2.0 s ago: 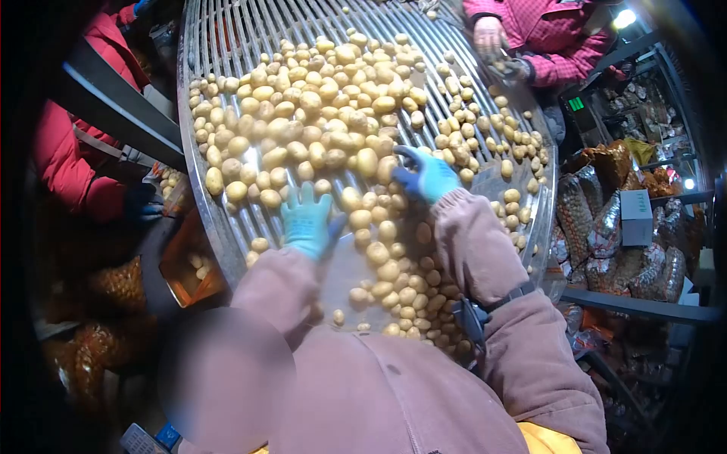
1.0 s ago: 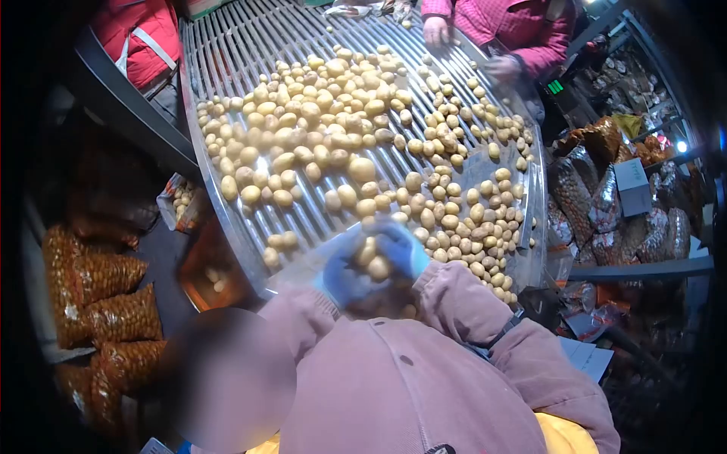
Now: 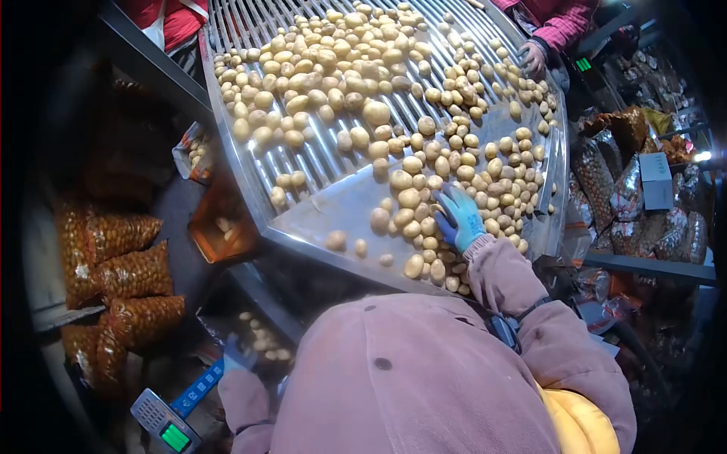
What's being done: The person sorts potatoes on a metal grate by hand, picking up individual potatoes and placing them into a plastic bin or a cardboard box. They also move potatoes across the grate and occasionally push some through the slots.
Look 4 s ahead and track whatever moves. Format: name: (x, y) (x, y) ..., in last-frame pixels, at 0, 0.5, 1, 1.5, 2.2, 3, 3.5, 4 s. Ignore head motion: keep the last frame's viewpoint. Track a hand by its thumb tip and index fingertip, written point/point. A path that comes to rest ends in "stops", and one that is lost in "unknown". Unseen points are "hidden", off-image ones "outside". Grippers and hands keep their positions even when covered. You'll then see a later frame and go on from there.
small handful of potatoes: hidden hidden hidden hidden hidden hidden (292, 109) (217, 303)
left hand: (228, 334)/(241, 331) (331, 231)/(327, 215) (333, 225)/(326, 204) (315, 171)/(304, 143) (316, 131)/(312, 121) (278, 107)/(277, 86) (297, 114)/(297, 109) (213, 291)/(220, 290)
right hand: (439, 216)/(436, 194) (413, 230)/(408, 212) (421, 218)/(412, 198) (414, 217)/(409, 195) (417, 212)/(411, 193) (415, 212)/(414, 193) stops

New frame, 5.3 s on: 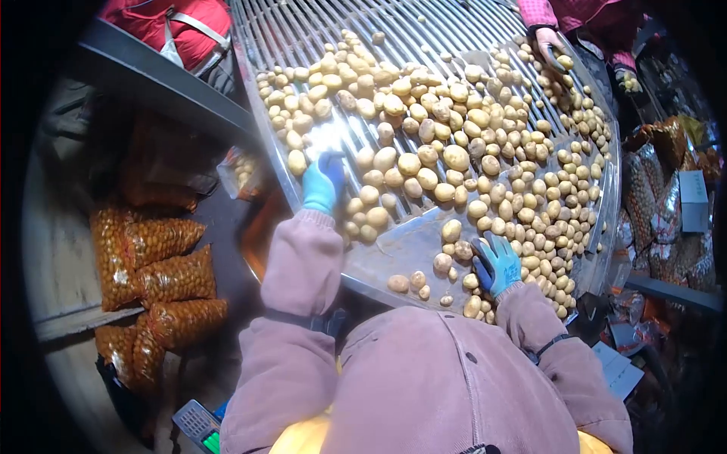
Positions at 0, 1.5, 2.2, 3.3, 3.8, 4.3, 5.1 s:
handful of yellow potatoes: hidden hidden (423, 199) (393, 268) (403, 268) (319, 300) hidden
left hand: (339, 158)/(341, 155) (457, 208)/(445, 187) (438, 209)/(435, 201) (374, 253)/(405, 249) (390, 247)/(416, 246) (286, 289)/(315, 284) (318, 237)/(312, 218)
right hand: (479, 259)/(477, 240) (478, 262)/(476, 246) (476, 263)/(473, 246) (466, 220)/(440, 224) (453, 233)/(437, 234) (460, 240)/(454, 229) (396, 236)/(372, 219)

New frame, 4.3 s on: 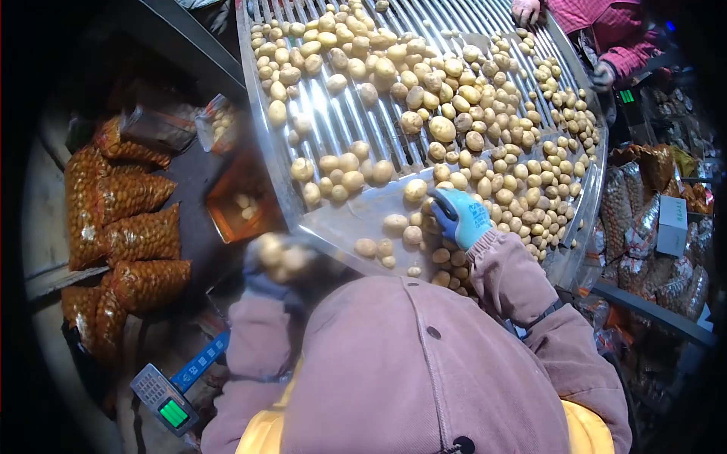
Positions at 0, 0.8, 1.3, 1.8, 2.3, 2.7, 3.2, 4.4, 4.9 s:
pair of yellow potatoes: hidden hidden hidden (426, 207) (448, 217) (451, 233) hidden hidden hidden
handful of round potatoes: hidden hidden hidden hidden hidden (405, 240) (424, 265) (475, 288) (403, 210)
left hand: (249, 241)/(279, 238) (289, 188)/(285, 168) (304, 161)/(297, 142) (338, 209)/(324, 201) (336, 203)/(320, 182) (403, 222)/(416, 208) (433, 244)/(441, 237) (494, 272)/(496, 253) (403, 173)/(423, 176)
right hand: (436, 208)/(432, 196) (370, 196)/(348, 176) (375, 198)/(361, 181) (433, 191)/(414, 185) (471, 192)/(440, 189) (477, 212)/(448, 202) (453, 267)/(444, 258) (530, 248)/(525, 231) (531, 201)/(543, 185)

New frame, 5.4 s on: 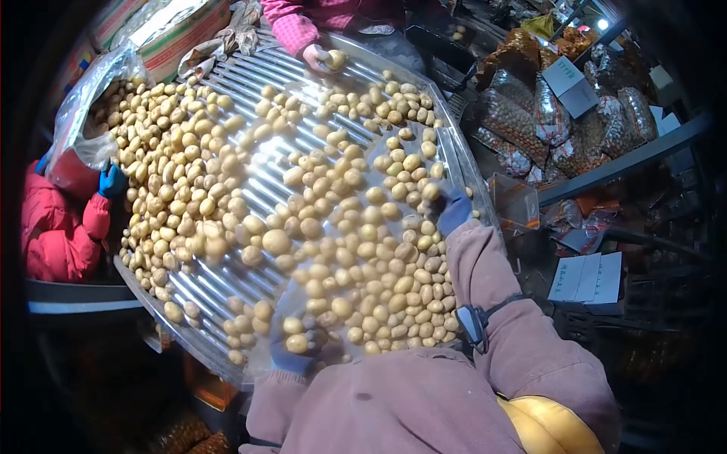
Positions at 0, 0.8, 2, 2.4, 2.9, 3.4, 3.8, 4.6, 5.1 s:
handful of round potatoes: (295, 336) (298, 323) (278, 319) (281, 339) (260, 395) outside outside hidden hidden
large oval yellow potato: hidden hidden hidden (264, 280) (285, 307) (234, 399) (268, 420) (297, 345) (261, 318)
left hand: (274, 311)/(301, 303) (274, 303)/(301, 288) (257, 304)/(281, 293) (257, 325)/(279, 317) (236, 385)/(247, 374) outside outside (309, 431)/(310, 430) (248, 393)/(240, 385)
right hand: (434, 187)/(429, 184) (381, 192)/(388, 178) (273, 264)/(269, 241) (272, 302)/(253, 266) (286, 317)/(270, 298) (237, 404)/(231, 399) (272, 428)/(262, 413) (300, 361)/(292, 341) (273, 326)/(255, 308)

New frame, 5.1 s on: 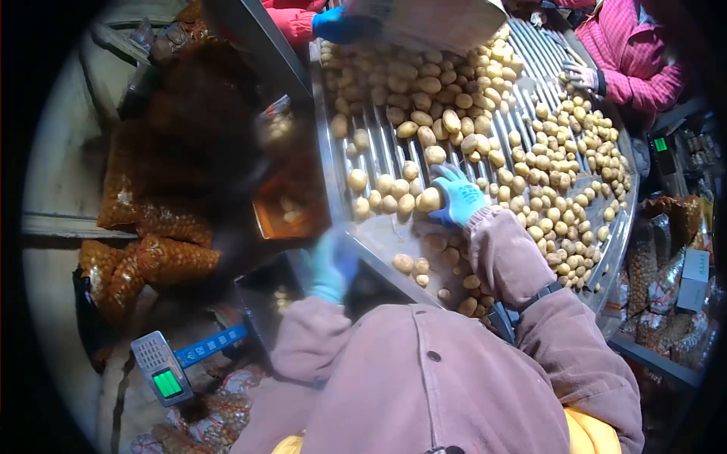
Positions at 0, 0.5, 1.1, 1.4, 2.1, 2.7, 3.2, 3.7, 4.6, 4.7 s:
large oval yellow potato: (429, 200) (444, 236) (559, 234) (559, 259) stops
round tan potato: hidden hidden (536, 237) (538, 260) stops
small handful of potatoes: hidden hidden hidden hidden hidden hidden hidden hidden (272, 242) (267, 282)
left hand: (351, 242)/(349, 230) (400, 200)/(388, 165) (421, 179)/(423, 166) (411, 138)/(429, 125) (450, 197)/(457, 191) (280, 290)/(281, 292) (403, 143)/(399, 122) (442, 134)/(465, 111) (258, 215)/(280, 219) (262, 258)/(269, 264)
right hand: (433, 215)/(433, 188) (449, 247)/(446, 217) (575, 239)/(545, 222) (572, 262)/(552, 245) (569, 266)/(545, 249) stops

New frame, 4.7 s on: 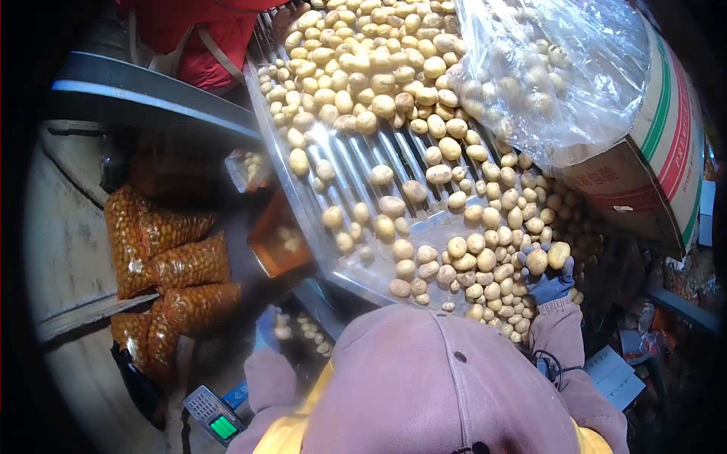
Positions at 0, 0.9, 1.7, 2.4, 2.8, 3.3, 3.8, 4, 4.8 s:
pair of pale potatoes: hidden hidden hidden hidden hidden hidden hidden (454, 178) (280, 306)
left hand: (270, 307)/(279, 308) (403, 207)/(399, 185) (465, 139)/(468, 129) (460, 164)/(465, 157) (460, 168)/(464, 159) (439, 203)/(446, 193) (453, 212)/(454, 193) (452, 189)/(437, 173) (264, 300)/(279, 288)

